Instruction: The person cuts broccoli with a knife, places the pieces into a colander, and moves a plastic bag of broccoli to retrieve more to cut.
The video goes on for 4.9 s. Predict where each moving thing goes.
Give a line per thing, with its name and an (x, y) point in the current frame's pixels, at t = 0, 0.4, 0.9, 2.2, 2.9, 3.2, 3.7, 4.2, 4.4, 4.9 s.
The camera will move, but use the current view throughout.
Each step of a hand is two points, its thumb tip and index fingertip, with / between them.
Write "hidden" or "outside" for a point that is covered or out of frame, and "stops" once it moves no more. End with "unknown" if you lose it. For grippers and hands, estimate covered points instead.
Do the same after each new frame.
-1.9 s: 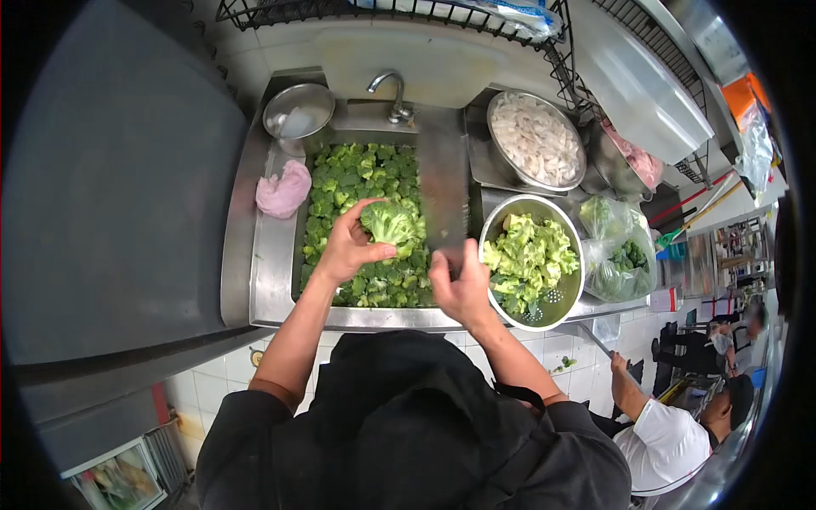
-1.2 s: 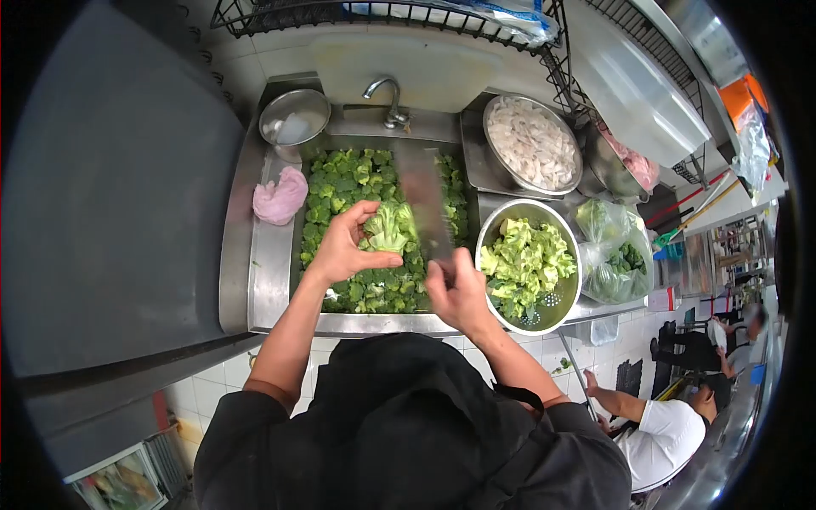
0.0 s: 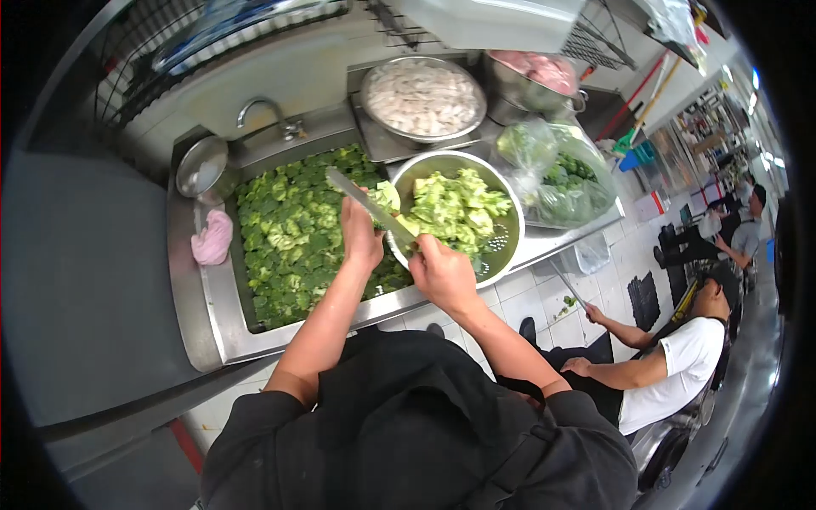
large kitchen knife: (376, 210) (454, 232) (468, 210) (268, 203) (312, 201) (265, 231) (296, 206) (509, 203) (556, 237) (600, 269)
small trimmed broccoli piece: (381, 201) (402, 215) (428, 232) (291, 222) (285, 234) (301, 225) (291, 251) hidden hidden hidden
left hand: (350, 183)/(367, 185) (425, 194)/(432, 194) (411, 196)/(426, 199) (299, 232)/(286, 208) (288, 243)/(290, 221) (299, 245)/(294, 214) (292, 253)/(293, 232) (454, 270)/(448, 256) (451, 266)/(443, 253) (563, 181)/(563, 178)
right hand: (417, 252)/(420, 245) (489, 272)/(493, 264) (485, 251)/(490, 242) (310, 246)/(306, 221) (329, 239)/(331, 216) (312, 253)/(304, 218) (313, 246)/(316, 225) (504, 237)/(504, 224) (547, 268)/(545, 257) (593, 292)/(591, 286)

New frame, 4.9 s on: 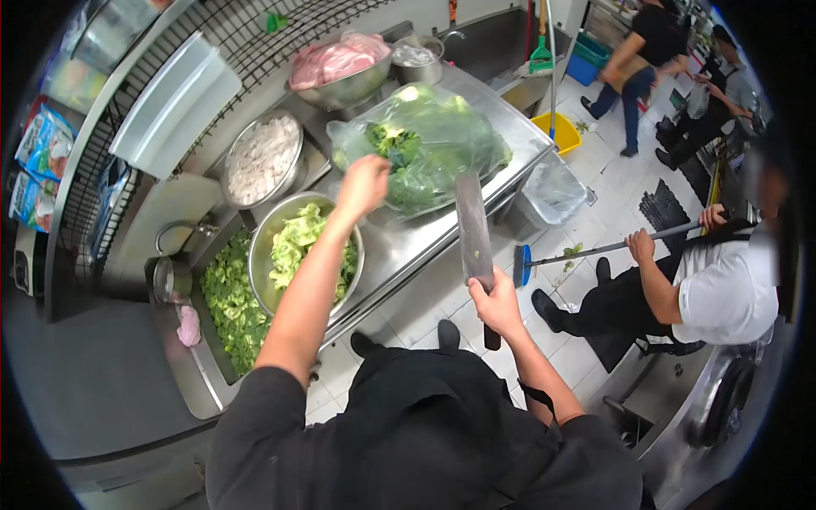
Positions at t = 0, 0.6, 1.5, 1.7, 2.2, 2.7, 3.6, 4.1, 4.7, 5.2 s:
large kitchen knife: (477, 245) (535, 285) (434, 141) (511, 96) (509, 106) (502, 102) (490, 108) (510, 92) (463, 145) (483, 130)
clear plastic bag of broccoli: (423, 148) (425, 150) (427, 160) (422, 161) (425, 164) (422, 165) (425, 166) (422, 161) (410, 159) (430, 156)
left hand: (380, 168)/(385, 162) (476, 140)/(466, 116) (437, 181)/(442, 162) (428, 193)/(440, 170) (433, 199)/(445, 177) (439, 205)/(448, 179) (445, 208)/(452, 185) (445, 203)/(440, 191) (457, 192)/(458, 173) (497, 191)/(494, 192)
right hand: (471, 280)/(472, 271) (522, 312)/(523, 310) (470, 120)/(462, 122) (536, 84)/(534, 85) (540, 99)/(536, 94) (528, 93)/(525, 90) (523, 97)/(522, 92) (541, 91)/(542, 83) (496, 117)/(487, 119) (507, 123)/(509, 116)

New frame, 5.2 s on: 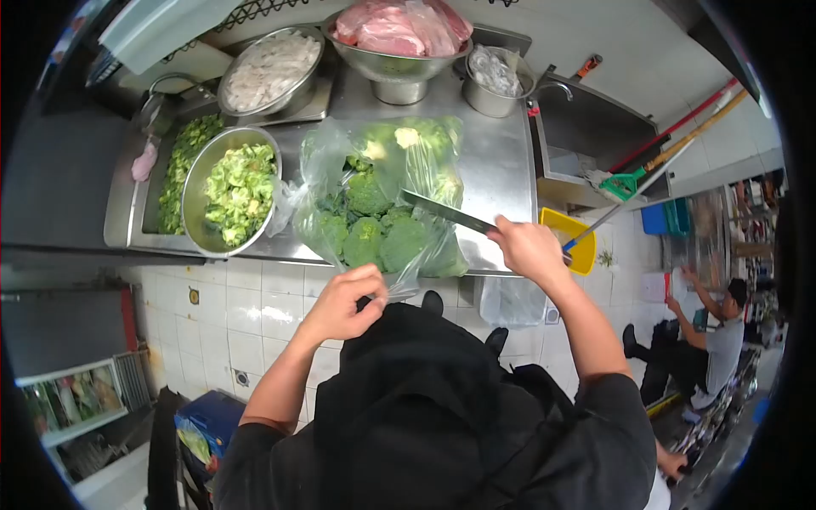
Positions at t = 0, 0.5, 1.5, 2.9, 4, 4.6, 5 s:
large kitchen knife: (459, 217) (453, 227) (344, 235) (103, 151) (140, 164) (144, 154) (150, 149)
whole broccoli head: (403, 242) (394, 235) (215, 183) (171, 166) (210, 182) (232, 187) (239, 169)
left hand: (384, 299)/(381, 296) (421, 266)/(393, 220) (146, 196)/(171, 180) (107, 172)/(118, 152) (135, 186)/(161, 165) (164, 177)/(187, 173) (168, 156)/(187, 155)
right hand: (489, 233)/(502, 228) (481, 261)/(492, 262) (340, 284)/(350, 289) (102, 188)/(105, 173) (142, 211)/(143, 194) (149, 207)/(150, 190) (148, 196)/(150, 184)

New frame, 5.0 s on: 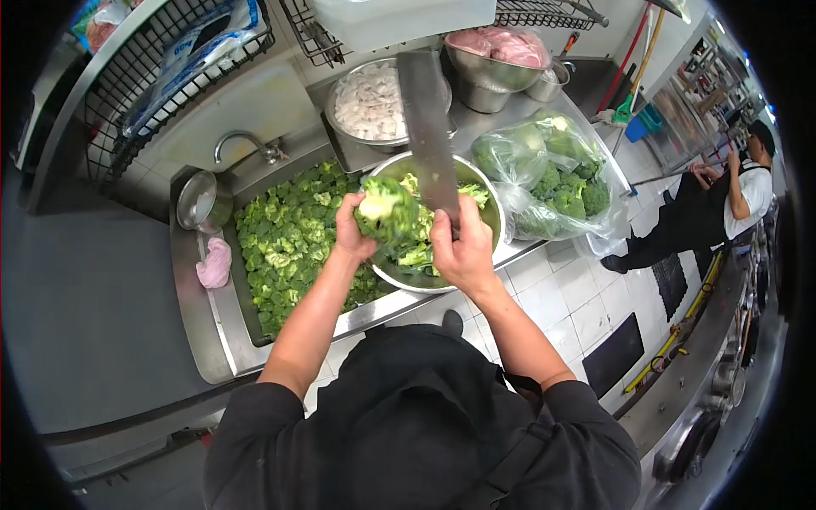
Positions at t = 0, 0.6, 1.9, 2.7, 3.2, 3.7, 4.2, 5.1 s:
large kitchen knife: (431, 147) (469, 148) (305, 175) (239, 179) (254, 179) (284, 174) (417, 185) (385, 187)
whole broccoli head: (386, 210) (390, 185) (284, 222) (236, 244) (247, 243) (288, 229) (400, 222) (384, 228)
left hand: (360, 190)/(390, 182) (358, 186)/(375, 160) (243, 234)/(281, 193) (207, 243)/(234, 216) (211, 246)/(244, 217) (241, 219)/(283, 187) (370, 187)/(410, 180) (361, 186)/(392, 181)
right hand: (435, 213)/(439, 194) (447, 201)/(453, 187) (312, 243)/(316, 219) (248, 241)/(249, 225) (266, 234)/(266, 217) (303, 253)/(298, 221) (432, 244)/(438, 224) (412, 245)/(414, 225)

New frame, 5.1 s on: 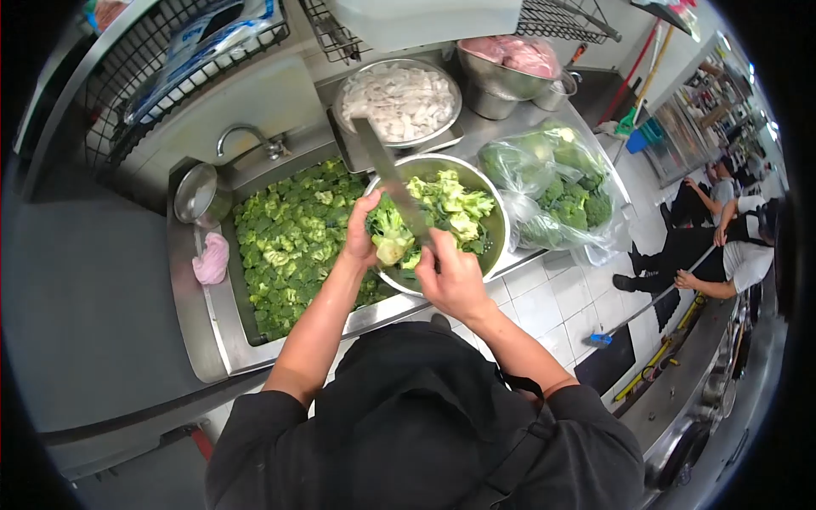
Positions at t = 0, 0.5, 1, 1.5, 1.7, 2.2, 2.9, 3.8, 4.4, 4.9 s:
large kitchen knife: (398, 191) (429, 190) (312, 190) (207, 218) (220, 232) (221, 224) (262, 182) (261, 204) (299, 200) (372, 233)
whole broccoli head: (393, 232) (389, 229) (304, 249) (255, 265) (250, 266) (246, 260) (261, 256) (267, 251) (261, 224) (365, 207)
left hand: (371, 188)/(402, 184) (353, 206)/(388, 194) (263, 237)/(293, 215) (225, 230)/(245, 230) (226, 232)/(241, 231) (223, 227)/(250, 220) (226, 228)/(262, 222) (232, 253)/(264, 214) (231, 224)/(256, 209) (329, 200)/(341, 200)
right hand: (422, 251)/(426, 231) (440, 257)/(445, 233) (337, 251)/(337, 228) (243, 287)/(232, 267) (256, 276)/(250, 260) (252, 276)/(248, 259) (289, 244)/(291, 230) (293, 257)/(292, 237) (323, 247)/(326, 235) (413, 290)/(412, 271)

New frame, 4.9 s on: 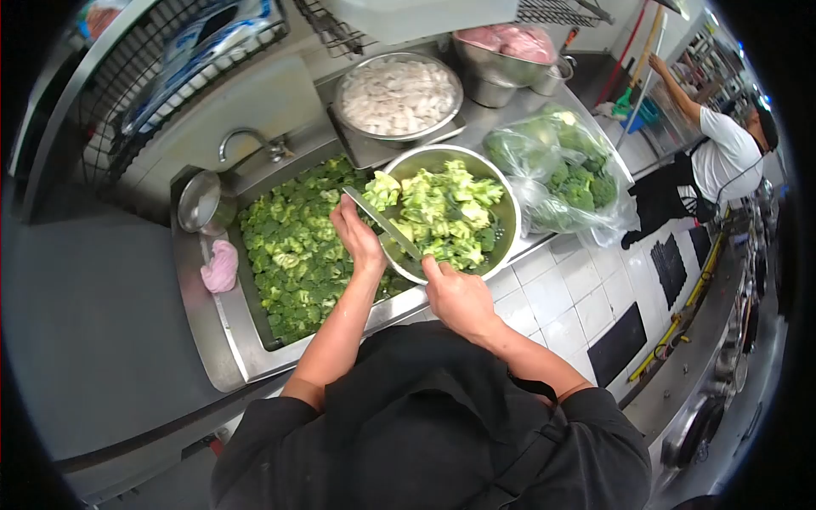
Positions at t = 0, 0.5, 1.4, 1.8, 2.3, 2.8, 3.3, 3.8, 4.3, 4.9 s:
large kitchen knife: (386, 227) (422, 222) (461, 200) (394, 203) (318, 222) (271, 233) (257, 233) (285, 213) (326, 254) (437, 217)
whole broccoli head: (376, 201) (381, 204) (389, 210) (327, 245) (296, 264) (284, 265) (277, 264) (275, 273) (351, 233) (389, 241)
left hand: (339, 196)/(351, 196) (398, 211)/(403, 216) (378, 193)/(383, 181) (299, 228)/(323, 219) (298, 265)/(296, 241) (304, 276)/(293, 244) (290, 273)/(281, 247) (256, 257)/(277, 249) (317, 215)/(334, 219) (374, 204)/(395, 215)
right hand: (432, 281)/(429, 262) (456, 267)/(455, 257) (471, 241)/(475, 234) (409, 248)/(410, 236) (338, 265)/(341, 253) (307, 269)/(302, 249) (304, 274)/(294, 249) (317, 250)/(310, 226) (384, 267)/(372, 244) (463, 256)/(466, 243)

